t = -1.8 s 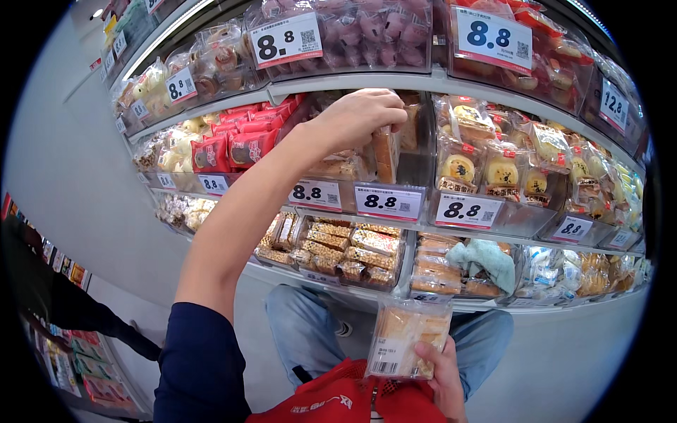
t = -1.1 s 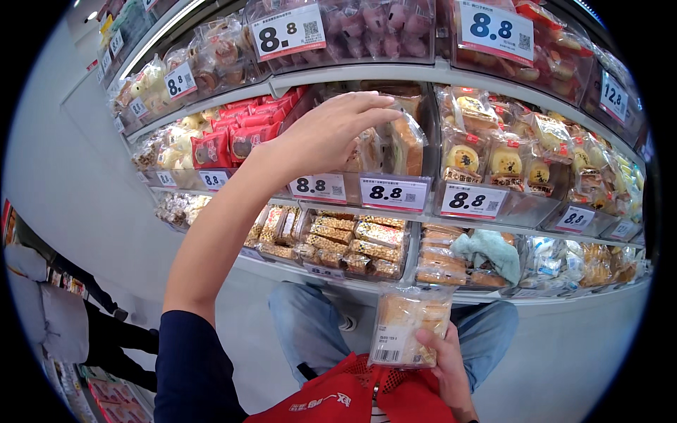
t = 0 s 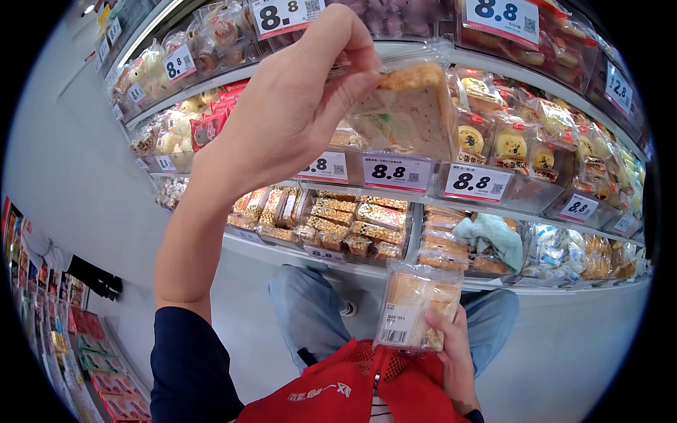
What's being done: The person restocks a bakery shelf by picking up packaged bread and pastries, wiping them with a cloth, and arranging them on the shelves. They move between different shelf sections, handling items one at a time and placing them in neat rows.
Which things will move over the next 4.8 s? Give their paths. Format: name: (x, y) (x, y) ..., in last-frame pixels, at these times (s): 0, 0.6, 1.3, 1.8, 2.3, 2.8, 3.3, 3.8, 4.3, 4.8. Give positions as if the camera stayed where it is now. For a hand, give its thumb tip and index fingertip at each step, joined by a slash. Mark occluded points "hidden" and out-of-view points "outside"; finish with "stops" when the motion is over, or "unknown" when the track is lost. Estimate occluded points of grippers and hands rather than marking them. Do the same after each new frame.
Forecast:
clear packet of sliced bread: (418, 309) (393, 340) (380, 343) (400, 293) (401, 296) (408, 311) (422, 297) (398, 317) (398, 343) (459, 324)
green-label sliced bread packet: (407, 111) (377, 294) (394, 294) (453, 283) (455, 282) (444, 270) (351, 263) (369, 283) (395, 311) (447, 286)
left hand: (368, 87)/(360, 74) (403, 236)/(399, 227) (421, 259)/(429, 250) (340, 316)/(355, 313) (341, 317)/(356, 312) (373, 352)/(386, 346) (317, 268)/(322, 250) (352, 271)/(360, 269) (386, 291)/(396, 286) (398, 117)/(396, 94)
right hand: (427, 314)/(427, 292) (410, 313)/(409, 287) (404, 318)/(403, 296) (449, 295)/(440, 284) (450, 298)/(443, 287) (456, 287)/(437, 279) (434, 293)/(438, 275) (416, 332)/(418, 283) (417, 353)/(409, 301) (472, 339)/(471, 277)

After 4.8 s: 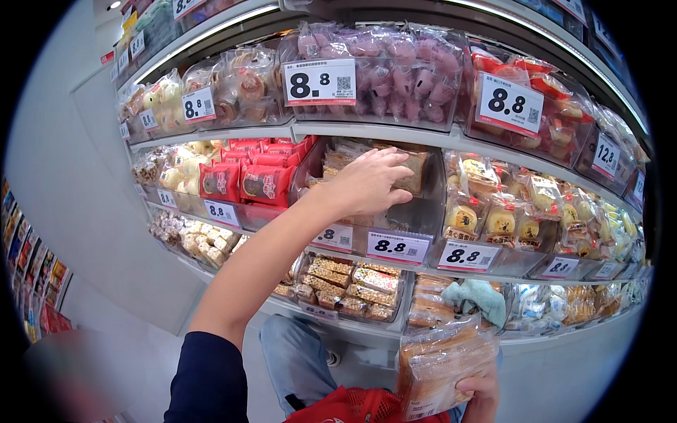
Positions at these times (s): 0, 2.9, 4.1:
clear packet of sliced bread: (446, 375) hidden (422, 383)
green-label sliced bread packet: (436, 344) hidden (411, 351)
bunch of three bread packets: (413, 171) (406, 192) (409, 210)
left hand: (404, 192)/(404, 168) (395, 183)/(418, 180) (398, 202)/(422, 200)

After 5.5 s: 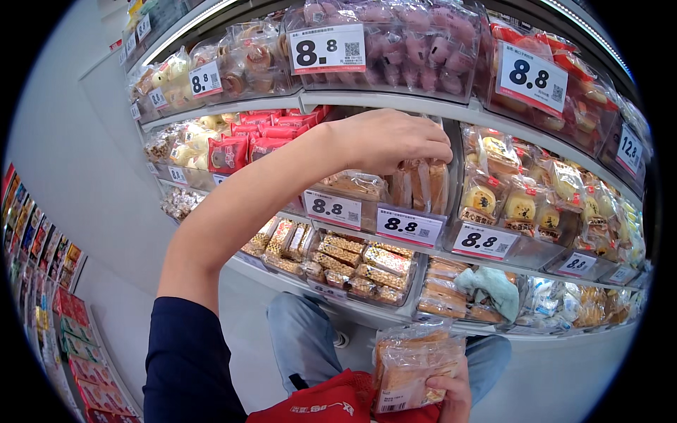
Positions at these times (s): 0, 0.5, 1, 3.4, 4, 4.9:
clear packet of sliced bread: (418, 375) (418, 376) (419, 374) (431, 368) (431, 370) (424, 163)
green-label sliced bread packet: (413, 341) (412, 341) (415, 341) (423, 338) (425, 336) (419, 224)
left hand: (405, 158)/(437, 159) (412, 176)/(443, 176) (397, 162)/(413, 133) (397, 145)/(366, 131) (404, 125)/(376, 123) (387, 116)/(386, 127)
right hand: (430, 384)/(427, 342) (429, 385)/(426, 344) (431, 383)/(429, 342) (442, 374)/(444, 342) (443, 374)/(449, 330) (444, 138)/(430, 148)

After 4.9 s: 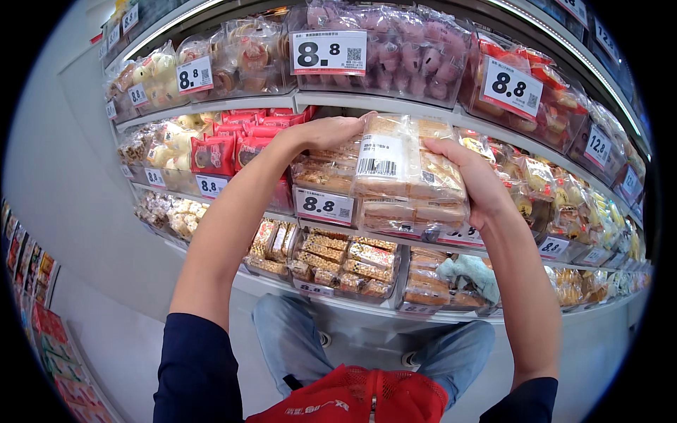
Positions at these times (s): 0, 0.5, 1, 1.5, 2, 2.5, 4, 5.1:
clear packet of sliced bread: (410, 161) (491, 183) (500, 287) (457, 294) (433, 306) (480, 314) (418, 342) (443, 337)
green-label sliced bread packet: (407, 217) (425, 207) (542, 280) (408, 291) (387, 306) (368, 303) (383, 310) (375, 318)
left hand: (369, 118)/(365, 128) (378, 138)/(359, 129) (378, 126)/(348, 122) (421, 342)/(413, 260) (413, 352)/(390, 284) (381, 337)/(360, 295) (364, 319)/(379, 304) (371, 327)/(360, 302)
right hand: (430, 138)/(414, 148) (488, 192)/(453, 174) (509, 267)/(458, 236) (469, 288)/(450, 270) (457, 301)/(438, 283) (499, 311)/(495, 288) (448, 360)/(434, 354) (457, 341)/(463, 305)

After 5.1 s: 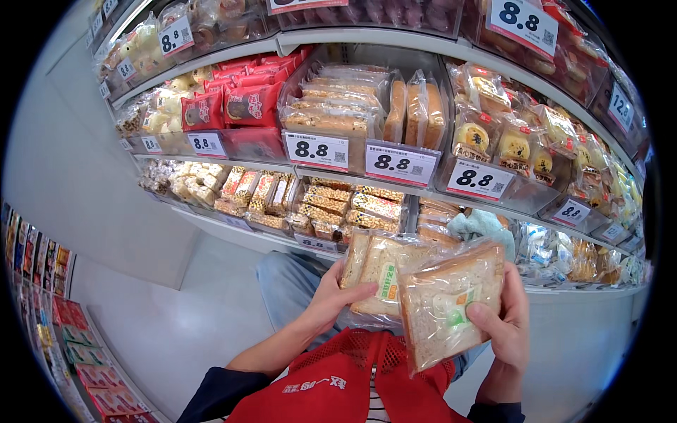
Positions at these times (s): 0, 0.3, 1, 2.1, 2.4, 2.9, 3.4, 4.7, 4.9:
clear packet of sliced bread: (453, 305) (409, 292) (393, 282) (412, 83) (412, 77) (416, 71) (418, 68) (406, 67) (407, 68)
green-label sliced bread packet: (381, 277) (355, 270) (388, 290) (409, 128) (409, 118) (413, 109) (411, 103) (398, 97) (398, 97)
left hand: (375, 287)/(366, 259) (366, 292)/(353, 256) (364, 289)/(366, 252) (379, 55)/(387, 62) (383, 50)/(386, 50) (394, 88)/(368, 63) (389, 87)/(380, 61) (299, 126)/(324, 113) (306, 122)/(325, 106)
right hand: (467, 311)/(477, 269) (423, 289)/(431, 259) (412, 302)/(423, 261) (467, 74)/(451, 76) (462, 62)/(448, 66) (451, 87)/(462, 66) (453, 89)/(465, 63) (435, 111)/(403, 63) (435, 117)/(405, 58)

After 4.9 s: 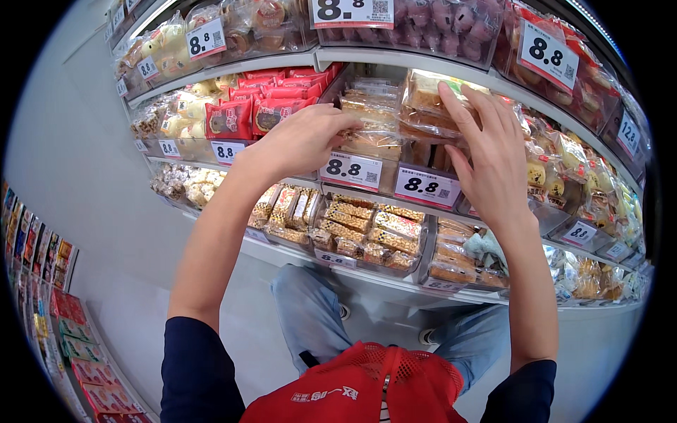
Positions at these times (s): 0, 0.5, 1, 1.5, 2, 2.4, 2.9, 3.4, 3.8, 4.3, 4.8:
light green cloth: (484, 249) (484, 249) (526, 264) (480, 360) (473, 356) (473, 355) (467, 354) (458, 353) (464, 314) (459, 318) (457, 331)
white storage drawer: hidden (453, 296) (453, 296) (453, 296) (453, 296) (453, 296) (453, 296) (453, 296) (457, 296) (456, 301) (449, 312)
left hand: (338, 140)/(358, 125) (340, 159)/(364, 129) (409, 300)/(422, 288) (454, 262)/(455, 253) (456, 240)/(455, 236) (459, 236)/(456, 230) (462, 274)/(472, 247) (426, 291)/(436, 280) (376, 340)/(378, 330) (381, 407)/(382, 395) (401, 376)/(401, 367)
right hand: (464, 144)/(445, 89) (539, 212)/(547, 200) (535, 273)/(538, 258) (491, 352)/(491, 347) (486, 355)/(485, 345) (485, 354)/(484, 345) (482, 350)/(480, 342) (469, 339)/(471, 344) (477, 296)/(470, 299) (474, 298)/(470, 303) (470, 312)/(466, 315)

